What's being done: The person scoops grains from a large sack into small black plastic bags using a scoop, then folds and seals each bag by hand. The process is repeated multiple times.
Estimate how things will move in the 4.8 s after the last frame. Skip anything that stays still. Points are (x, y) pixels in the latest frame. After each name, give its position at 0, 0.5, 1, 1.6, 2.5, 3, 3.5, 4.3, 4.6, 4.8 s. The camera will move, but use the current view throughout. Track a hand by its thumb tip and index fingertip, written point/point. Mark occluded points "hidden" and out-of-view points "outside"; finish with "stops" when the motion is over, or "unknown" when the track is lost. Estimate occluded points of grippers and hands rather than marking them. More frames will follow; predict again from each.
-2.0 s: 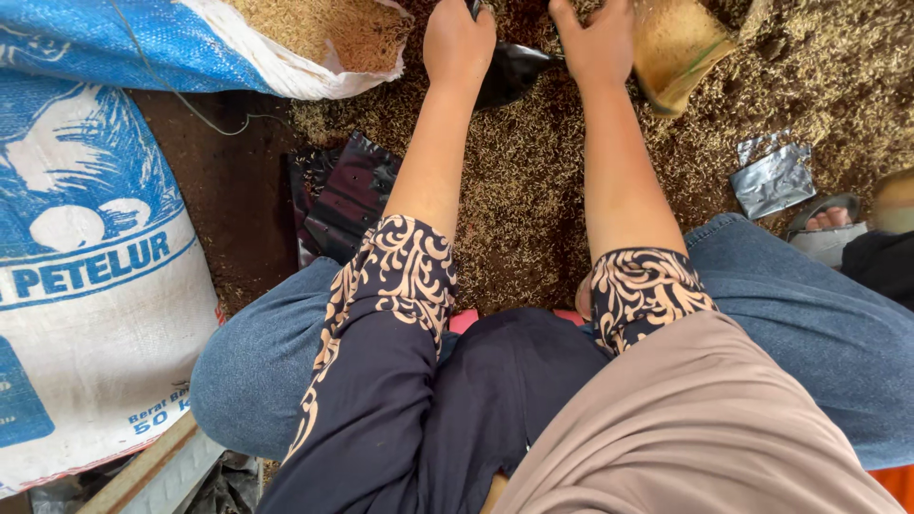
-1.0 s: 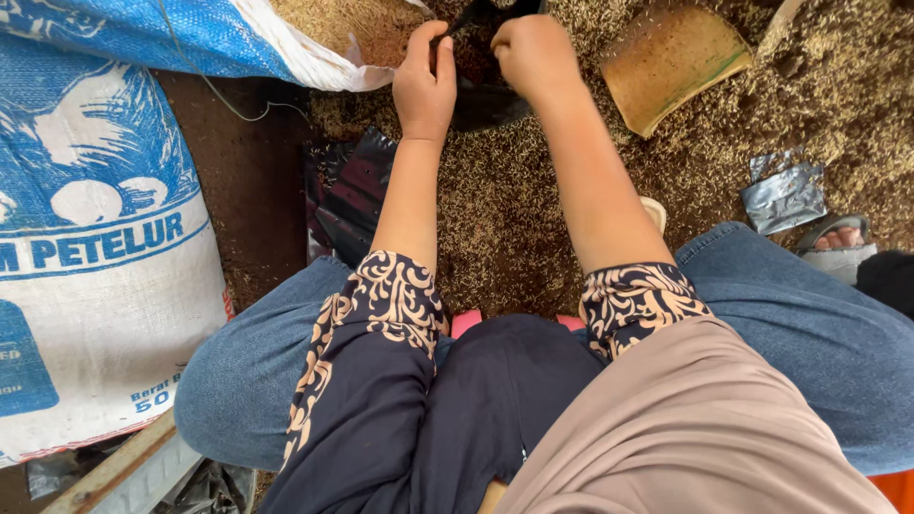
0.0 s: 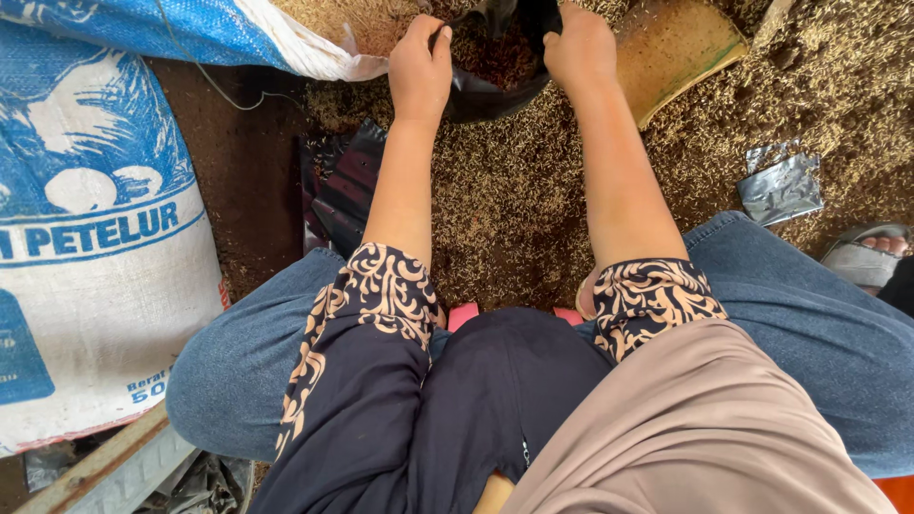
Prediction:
tan plastic scoop: (676, 57) (676, 57) (667, 65) (597, 37) (591, 44) (538, 83) (547, 99) (560, 121) stops
small black plastic bag: (497, 60) (504, 153) (514, 143) (514, 143) (514, 143) (509, 145) (503, 142) (503, 144) (489, 158) (485, 157)
left hand: (446, 29)/(442, 30) (447, 143)/(432, 134) (429, 73)/(433, 88) (469, 24)/(435, 14) (501, 81)/(485, 76) (467, 73)/(464, 59) (470, 98)/(444, 78) (462, 164)/(438, 171) (450, 167)/(430, 180) (452, 180)/(444, 192)
right hand: (547, 34)/(565, 7) (564, 142)/(570, 115) (676, 54)/(741, 58) (623, 70)/(653, 6) (622, 2)/(616, 8) (591, 82)/(599, 1) unknown

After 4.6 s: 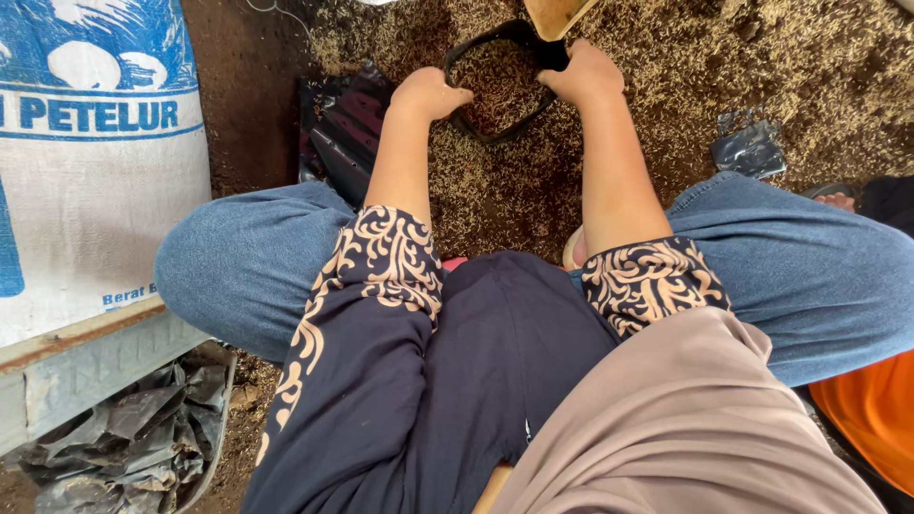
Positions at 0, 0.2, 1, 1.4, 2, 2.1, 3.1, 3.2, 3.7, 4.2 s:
small black plastic bag: (500, 83) (498, 78) (540, 64) (790, 58) (829, 128) stops
small black plastic bag: hidden hidden hidden hidden (377, 104) (372, 109) (447, 40) (446, 50) (460, 54) (459, 56)
left hand: (463, 95)/(443, 109) (464, 107)/(455, 122) (481, 29)/(481, 48) (504, 46)/(503, 54) (418, 138)/(387, 106) (402, 151)/(369, 113) (433, 46)/(450, 47) (436, 46)/(451, 43) (446, 39)/(455, 34) (449, 39)/(455, 33)
right hand: (547, 74)/(569, 64) (534, 63)/(578, 30) (615, 34)/(607, 51) (880, 33)/(845, 39) (623, 70)/(621, 58) (540, 77)/(536, 65) (456, 51)/(465, 26) (454, 48)/(458, 28) (462, 31)/(459, 20) (464, 29)/(459, 20)

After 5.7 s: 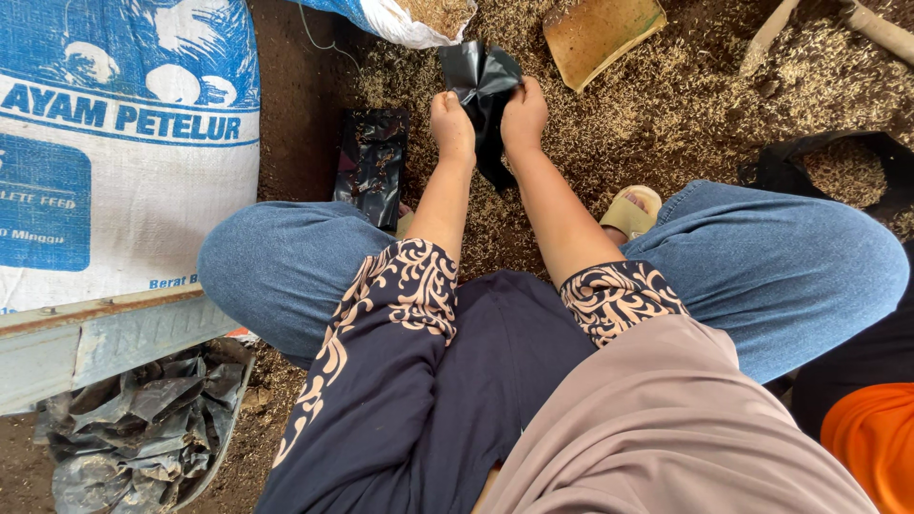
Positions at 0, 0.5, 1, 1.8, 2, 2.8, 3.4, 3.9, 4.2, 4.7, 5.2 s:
small black plastic bag: (484, 100) (484, 114) (485, 108) (553, 65) (536, 88) (506, 103) (497, 72) (515, 88) (480, 74) (482, 101) (474, 75)
left hand: (451, 95)/(462, 100) (472, 87)/(467, 91) (426, 85)/(426, 82) (473, 96)/(493, 103) (467, 76)/(489, 74) (480, 81)/(479, 78) (431, 69)/(430, 63) (481, 88)/(479, 77) (465, 89)/(455, 90) (436, 94)/(429, 93) (437, 81)/(437, 60)
right hand: (516, 88)/(508, 85) (514, 71)/(503, 75) (558, 74)/(556, 81) (627, 58)/(606, 40) (603, 75)/(585, 67) (549, 98)/(554, 111) (580, 68)/(577, 58) (558, 51)/(571, 31) (496, 75)/(546, 60) (537, 96)/(534, 77) (543, 64)/(558, 44)

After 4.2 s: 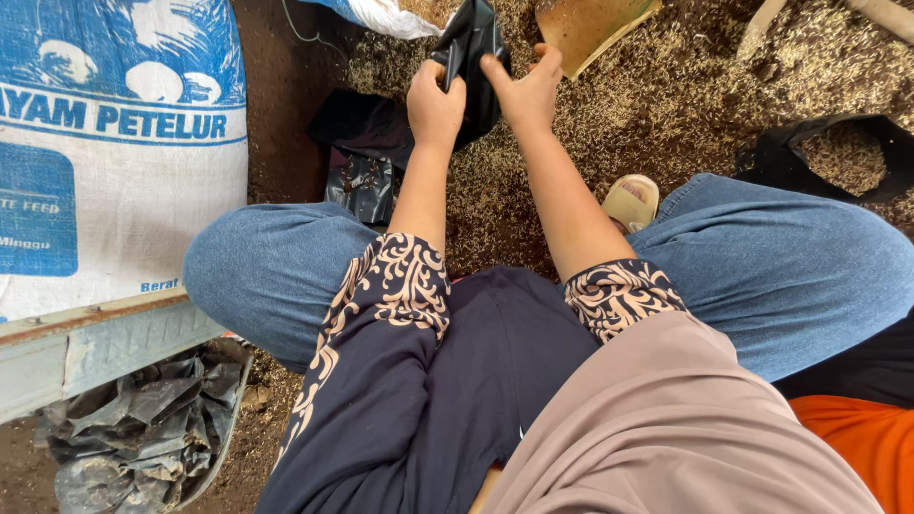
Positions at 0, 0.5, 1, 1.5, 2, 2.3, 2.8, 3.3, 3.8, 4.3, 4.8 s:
small black plastic bag: (473, 64) (476, 92) (466, 65) (513, 73) (485, 87) (505, 86) (464, 43) (461, 46) (494, 77) (509, 75) (518, 63)
left hand: (458, 80)/(446, 81) (427, 86)/(420, 85) (428, 72)/(427, 50) (498, 122)/(494, 97) (450, 76)/(442, 88) (482, 90)/(473, 96) (409, 48)/(437, 61) (451, 61)/(447, 68) (462, 77)/(464, 65) (456, 77)/(453, 72) (475, 73)/(460, 53)
right hand: (489, 65)/(541, 48) (532, 86)/(528, 66) (537, 52)/(552, 32) (532, 54)/(534, 51) (525, 61)/(528, 57) (542, 66)/(536, 48) (498, 73)/(477, 64) (506, 62)/(511, 76) (497, 76)/(509, 37) (519, 58)/(511, 59) (473, 107)/(473, 72)

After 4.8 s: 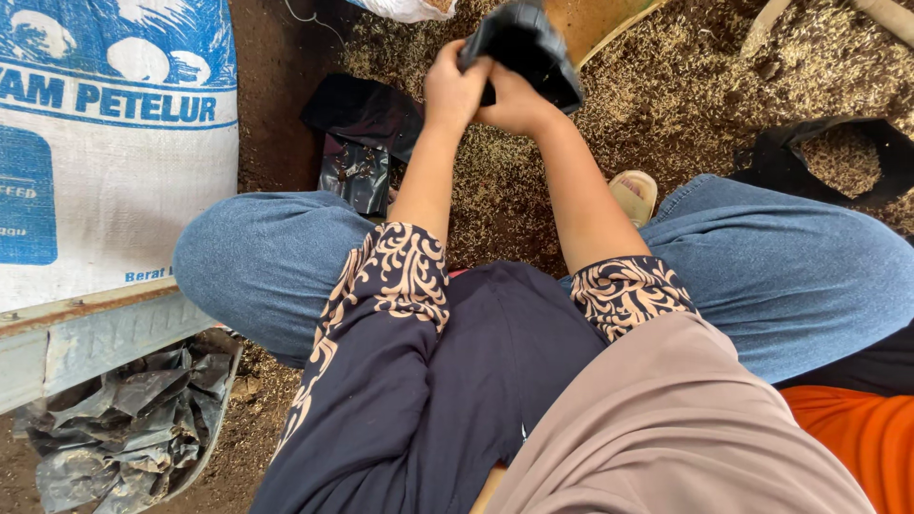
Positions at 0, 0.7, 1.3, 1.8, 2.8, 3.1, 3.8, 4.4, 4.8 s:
tan plastic scoop: (600, 23) (600, 23) (600, 23) (600, 23) outside outside outside outside outside
small black plastic bag: (526, 54) (493, 86) (499, 110) (546, 85) (546, 85) (546, 85) (546, 85) (564, 71) (558, 44)
left hand: (482, 63)/(467, 42) (432, 93)/(433, 77) (460, 85)/(464, 68) (510, 50)/(480, 27) unknown
right hand: (478, 99)/(479, 62) (496, 124)/(515, 78) (500, 118)/(484, 97) (642, 12)/(664, 16) unknown

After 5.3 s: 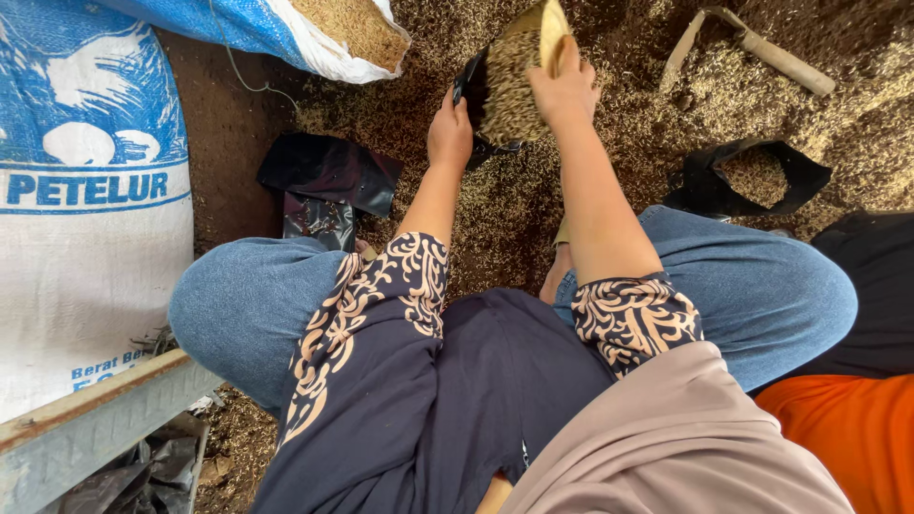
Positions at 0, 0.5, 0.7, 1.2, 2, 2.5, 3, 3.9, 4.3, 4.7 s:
tan plastic scoop: (526, 69) (511, 59) (559, 39) (568, 43) (581, 31) (555, 33) (596, 12) (565, 42) stops
small black plastic bag: (483, 109) (466, 110) (487, 104) (487, 104) (487, 104) (483, 113) (483, 103) (467, 110) (475, 85) (466, 92)
left hand: (460, 100)/(452, 86) (427, 107)/(424, 104) (394, 92)/(398, 98) (431, 32)/(412, 36) (514, 9)/outside (462, 63)/(454, 56) (456, 80)/(447, 81) (442, 80)/(421, 75) (408, 67)/(405, 62) (412, 67)/(412, 63)
right hand: (534, 79)/(571, 39) (515, 50)/outside (583, 20)/outside (579, 66)/(614, 20) (579, 55)/(613, 28) (564, 55)/outside (586, 39)/(653, 4) (507, 90)/(510, 90) (547, 88)/(541, 93) (511, 95)/(517, 96)

